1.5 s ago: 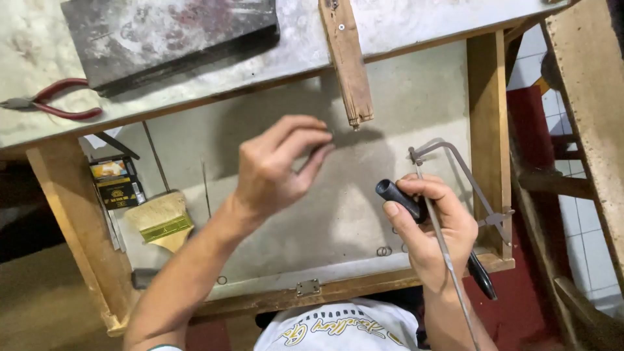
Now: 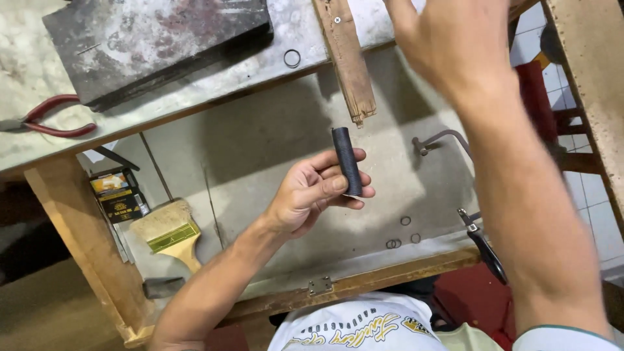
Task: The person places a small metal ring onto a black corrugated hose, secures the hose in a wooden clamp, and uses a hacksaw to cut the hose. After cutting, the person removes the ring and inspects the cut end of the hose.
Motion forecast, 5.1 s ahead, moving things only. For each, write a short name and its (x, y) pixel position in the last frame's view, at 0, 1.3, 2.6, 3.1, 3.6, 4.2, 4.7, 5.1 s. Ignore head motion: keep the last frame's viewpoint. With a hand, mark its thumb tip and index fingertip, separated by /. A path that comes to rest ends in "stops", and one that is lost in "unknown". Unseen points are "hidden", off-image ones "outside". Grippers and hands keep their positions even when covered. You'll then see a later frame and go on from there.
black ribbed hose: (347, 162) (347, 119) (340, 113) (338, 112) (339, 116) (339, 114) (336, 114) (341, 115)
left hand: (347, 180)/(362, 154) (359, 134)/(362, 119) (351, 128)/(354, 109) (355, 134)/(349, 106) (353, 136)/(350, 111) (355, 136)/(350, 106) (356, 136)/(345, 103) (357, 140)/(356, 111)

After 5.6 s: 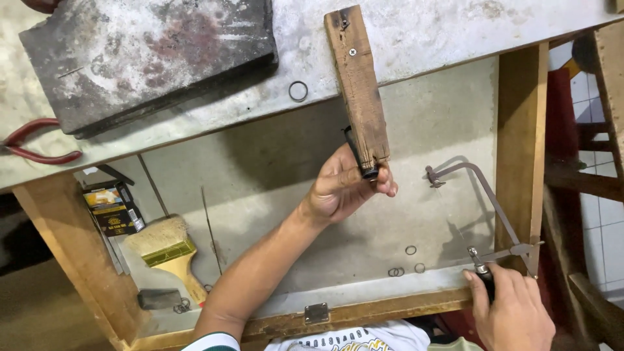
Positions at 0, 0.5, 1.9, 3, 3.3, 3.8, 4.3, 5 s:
black-handled hacksaw: (495, 210) (468, 182) (402, 126) (402, 117) (409, 120) (405, 119) (402, 120) (401, 129)
left hand: (363, 173)/(383, 169) (364, 174)/(382, 171) (368, 174)/(378, 151) (363, 181)/(375, 155) (362, 181)/(376, 153) (365, 180)/(375, 149) (363, 184)/(376, 153) (360, 180)/(381, 179)
right hand: (471, 275)/(491, 264) (429, 235)/(430, 211) (405, 196)/(396, 192) (408, 200)/(398, 193) (402, 206)/(390, 196) (403, 208)/(386, 198) (398, 210)/(382, 200) (391, 219)/(382, 206)

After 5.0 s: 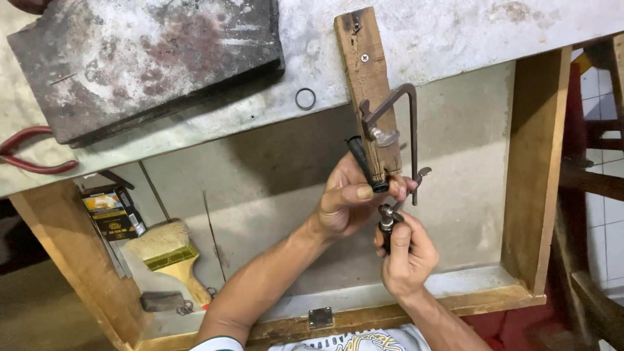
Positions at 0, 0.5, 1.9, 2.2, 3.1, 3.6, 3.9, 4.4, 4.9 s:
black-handled hacksaw: (412, 137) (439, 145) (408, 145) (413, 147) (417, 156) (420, 160) (442, 172) (409, 193) (389, 193)
left hand: (371, 194)/(393, 193) (372, 195)/(395, 190) (368, 191)/(394, 166) (370, 189)/(393, 183) (367, 189)/(393, 175) (368, 191)/(392, 184) (368, 190)/(394, 171) (371, 191)/(384, 170) (370, 191)/(385, 174)
right hand: (400, 229)/(390, 214) (400, 228)/(393, 216) (397, 230)/(376, 223) (396, 230)/(379, 225) (396, 235)/(386, 224) (394, 235)/(385, 223) (392, 238)/(393, 227) (376, 248)/(399, 232) (382, 255)/(394, 234)

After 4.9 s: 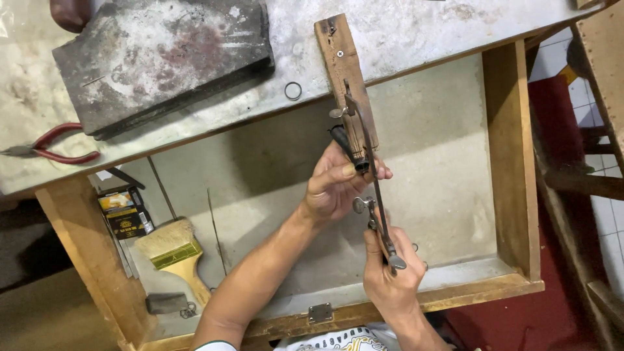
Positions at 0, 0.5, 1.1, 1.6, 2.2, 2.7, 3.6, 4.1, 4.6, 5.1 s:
black ribbed hose: (348, 148) (347, 147) (356, 158) (361, 162) stops
black-handled hacksaw: (373, 175) (371, 179) (370, 176) (372, 175) (373, 175) (369, 177) (372, 172) (373, 183) (375, 187) (368, 159)
left hand: (353, 170)/(367, 156) (358, 165)/(371, 153) (351, 162)/(367, 147) (356, 170)/(379, 150) (355, 167)/(373, 163) stops
right hand: (371, 234)/(380, 213) (368, 232)/(384, 211) (368, 234)/(384, 211) (369, 235)/(383, 213) (371, 236)/(384, 211) (372, 238)/(384, 213) (375, 235)/(383, 210) (375, 243)/(385, 219) (377, 246)/(387, 221) (371, 228)/(382, 203)

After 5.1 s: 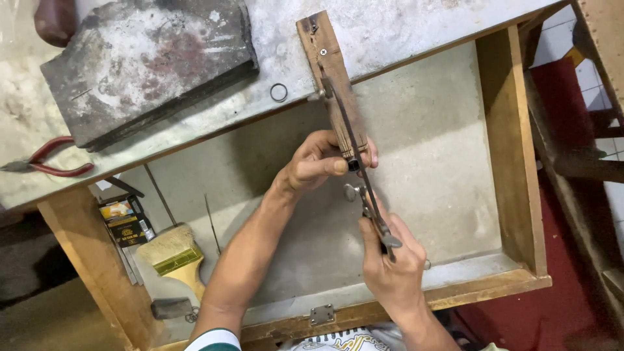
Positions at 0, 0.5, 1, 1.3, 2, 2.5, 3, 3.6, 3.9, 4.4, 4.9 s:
black-handled hacksaw: (358, 156) (360, 154) (367, 184) (363, 158) (356, 156) (362, 167) (367, 179) (358, 167) (363, 177) (366, 185) (362, 187)
left hand: (346, 166)/(366, 161) (346, 165)/(367, 161) (345, 166)/(364, 160) (345, 166)/(364, 160) (347, 165)/(364, 161) (346, 165)/(364, 159) (346, 165)/(366, 160) (345, 166)/(365, 160) (343, 177)/(364, 165) (335, 165)/(362, 141) (348, 167)/(363, 148)
right hand: (365, 226)/(375, 200) (366, 227)/(374, 200) (370, 240)/(380, 214) (367, 231)/(374, 204) (363, 225)/(372, 196) (368, 234)/(377, 205) (370, 241)/(380, 212) (366, 230)/(377, 202) (372, 245)/(381, 216) (375, 249)/(382, 224) (371, 246)/(384, 221)

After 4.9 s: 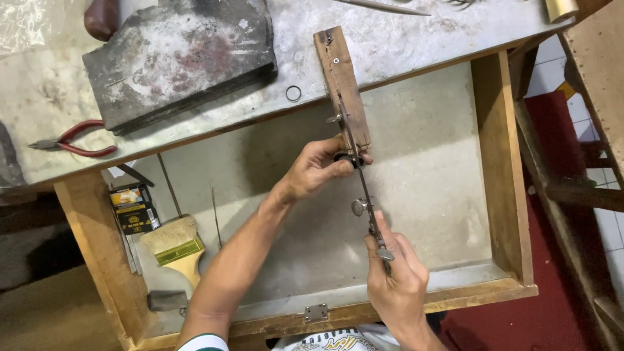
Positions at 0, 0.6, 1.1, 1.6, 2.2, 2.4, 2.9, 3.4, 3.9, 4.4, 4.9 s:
black-handled hacksaw: (364, 179) (395, 187) (423, 202) (431, 213) (398, 213) (407, 220) (483, 190) (476, 207) (474, 217) stops
small metal ring: (293, 94) (293, 94) (293, 94) (293, 94) (293, 94) (293, 94) (293, 94) (293, 94) (290, 94) (326, 199) (353, 220)
small metal ring: hidden (369, 215) (364, 246) (359, 257) (358, 252) (361, 255) (340, 221) (338, 220) (333, 206) (313, 204) (347, 225)
left hand: (351, 166)/(365, 151) (341, 216)/(344, 193) (355, 253)/(355, 246) (351, 263)/(346, 256) (354, 255)/(350, 249) (358, 259)/(353, 253) (335, 227)/(336, 226) (336, 234)/(341, 224) (333, 216)/(334, 209) (316, 215)/(312, 208) (349, 232)/(347, 228)
right hand: (368, 242)/(382, 217) (382, 258)/(388, 232) (383, 283)/(385, 248) (378, 286)/(379, 254) (375, 278)/(371, 250) (375, 285)/(370, 255) (428, 283)/(424, 247) (472, 276)/(488, 260) (295, 116)/(288, 103) (323, 205)/(328, 199) (361, 220)/(357, 227)

